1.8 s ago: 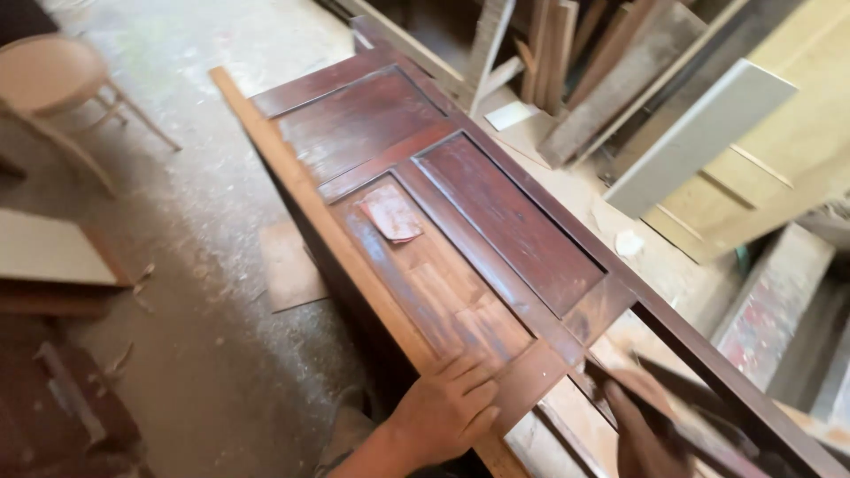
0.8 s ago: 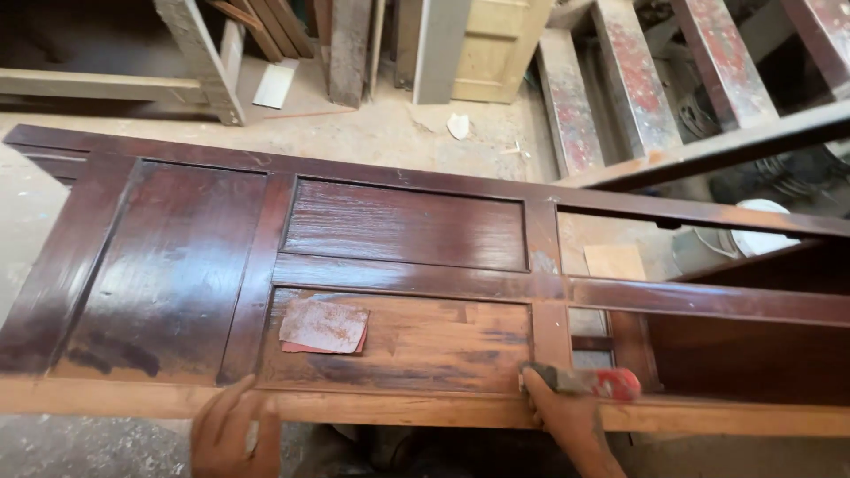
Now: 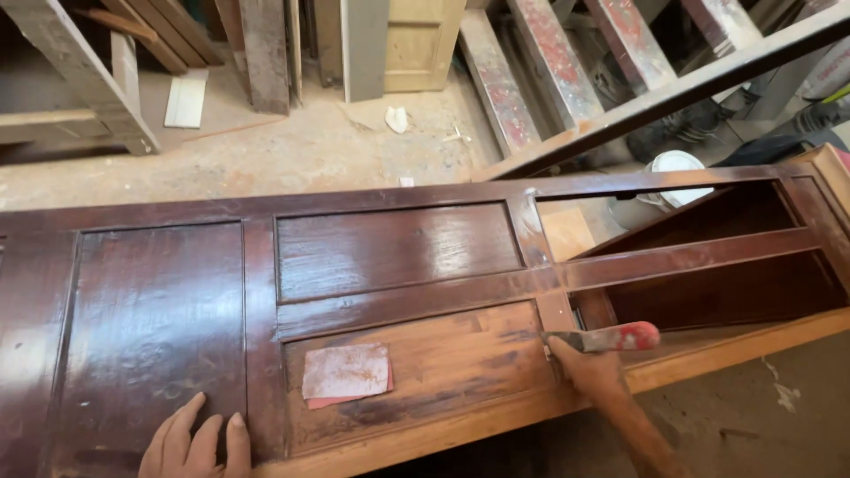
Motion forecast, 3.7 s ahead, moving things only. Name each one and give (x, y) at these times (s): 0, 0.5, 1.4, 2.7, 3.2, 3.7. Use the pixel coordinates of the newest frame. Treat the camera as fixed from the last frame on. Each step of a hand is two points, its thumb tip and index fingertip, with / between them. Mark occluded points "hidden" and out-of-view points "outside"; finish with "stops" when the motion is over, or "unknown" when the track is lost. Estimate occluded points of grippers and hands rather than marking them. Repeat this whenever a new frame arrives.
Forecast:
metal scraper with red handle: (602, 340) (598, 329) (595, 328) (545, 347) (447, 382) (473, 372)
left hand: (230, 417)/(222, 417) (233, 403)/(228, 408) (234, 402)/(229, 410) (225, 405)/(227, 412) (228, 406)/(229, 416) (239, 408)/(239, 414)
right hand: (552, 342)/(565, 349) (554, 331)/(568, 345) (553, 331)/(561, 353) (504, 345)/(517, 357) (447, 383)/(413, 377) (480, 367)/(467, 362)

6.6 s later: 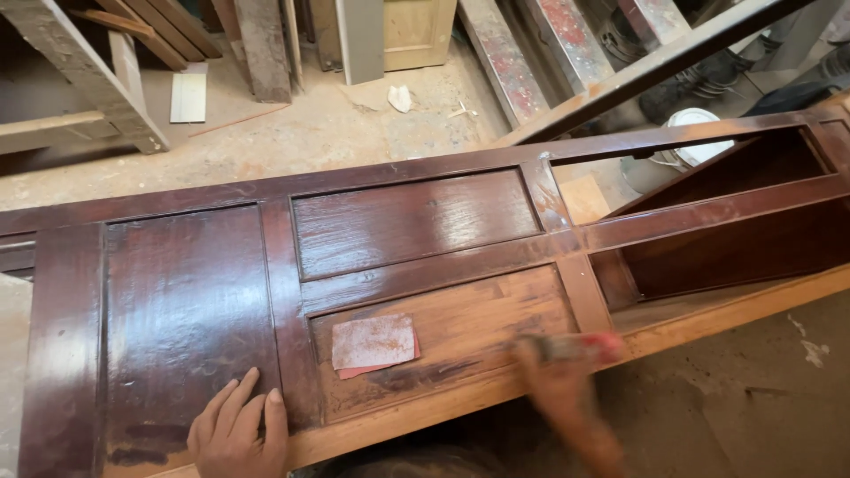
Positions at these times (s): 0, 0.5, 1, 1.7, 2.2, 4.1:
metal scraper with red handle: (571, 348) (589, 341) (602, 331) (537, 334) (488, 347) (517, 318)
right hand: (544, 344)/(527, 354) (537, 345)/(548, 354) (544, 332)/(546, 343) (527, 336)/(513, 324) (490, 349)/(474, 337) (488, 325)/(486, 322)

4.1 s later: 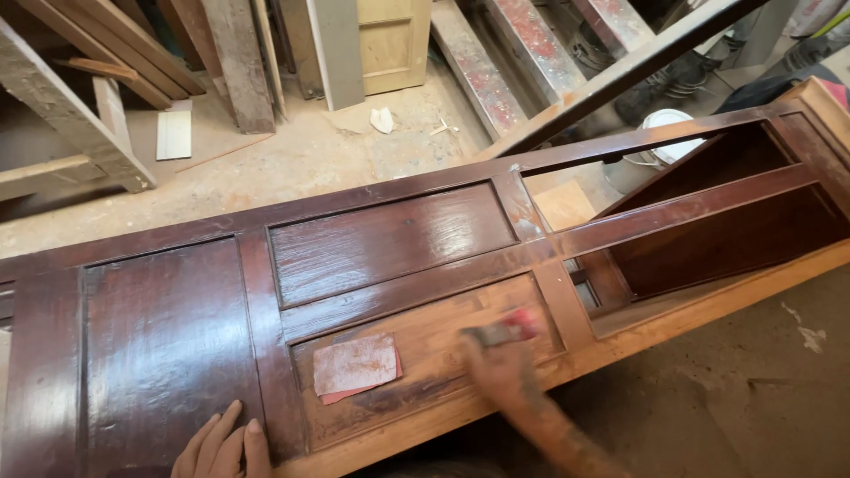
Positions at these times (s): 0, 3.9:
metal scraper with red handle: (501, 331) (326, 350)
left hand: (249, 422)/(258, 428) (171, 451)/(153, 448)
right hand: (472, 339)/(471, 336) (322, 347)/(331, 363)

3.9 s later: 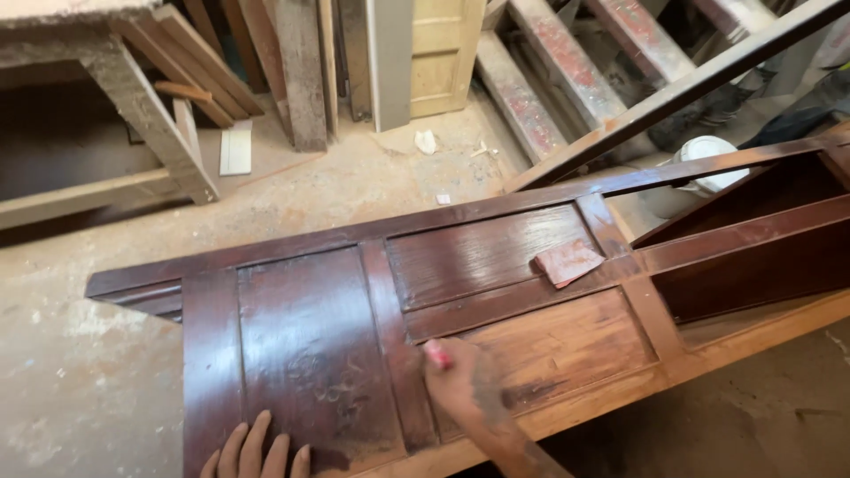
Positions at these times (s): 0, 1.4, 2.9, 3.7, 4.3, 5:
metal scraper with red handle: (436, 353) (534, 338) (478, 352) (469, 353) (436, 355) (564, 322)
left hand: (306, 441)/(289, 438) (291, 436)/(286, 435) (291, 441)/(293, 441) (288, 445)/(289, 446) (288, 452)/(288, 452) (288, 444)/(290, 448)
right hand: (433, 350)/(440, 366) (498, 341)/(518, 355) (450, 350)/(471, 359) (468, 346)/(472, 379) (432, 365)/(436, 362) (521, 331)/(540, 340)

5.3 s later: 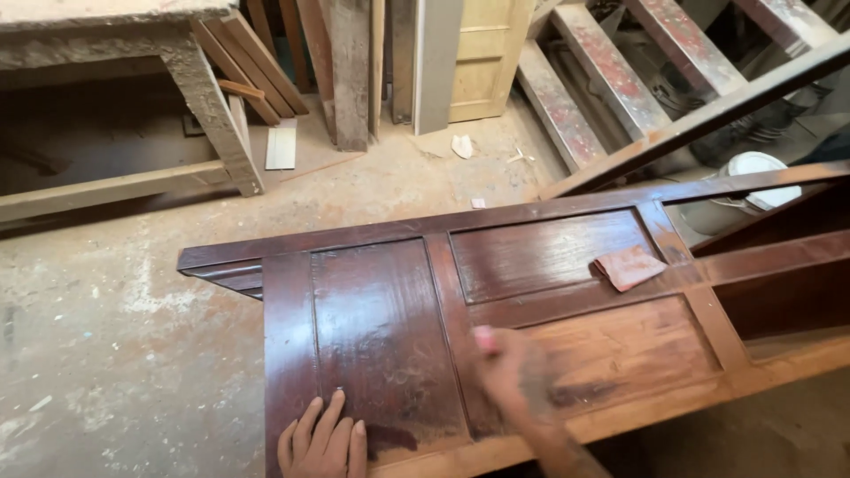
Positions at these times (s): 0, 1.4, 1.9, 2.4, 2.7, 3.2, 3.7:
metal scraper with red handle: (485, 341) (511, 355) (496, 385) (552, 423) (543, 376) (557, 420) (548, 423)
right hand: (473, 338)/(480, 360) (514, 351)/(516, 378) (497, 372)/(499, 385) (503, 396)/(522, 403) (516, 369)/(496, 365) (562, 405)/(552, 416) (513, 415)/(498, 401)

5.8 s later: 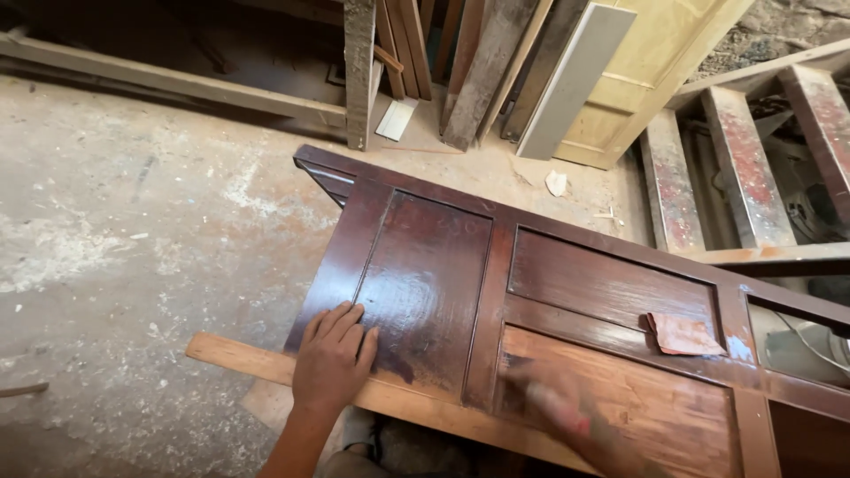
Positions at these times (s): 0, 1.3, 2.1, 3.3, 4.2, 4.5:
metal scraper with red handle: (550, 401) (540, 358) (646, 455) (471, 425) (602, 447) (532, 431)
left hand: (374, 330)/(364, 334) (372, 332)/(363, 338) (370, 337)/(364, 334) (363, 342)/(359, 348) (360, 337)/(358, 343) (357, 337)/(357, 346)
right hand: (518, 366)/(564, 382) (527, 350)/(510, 342) (596, 423)/(600, 449) (496, 429)/(501, 428) (594, 427)/(590, 455) (512, 409)/(518, 441)

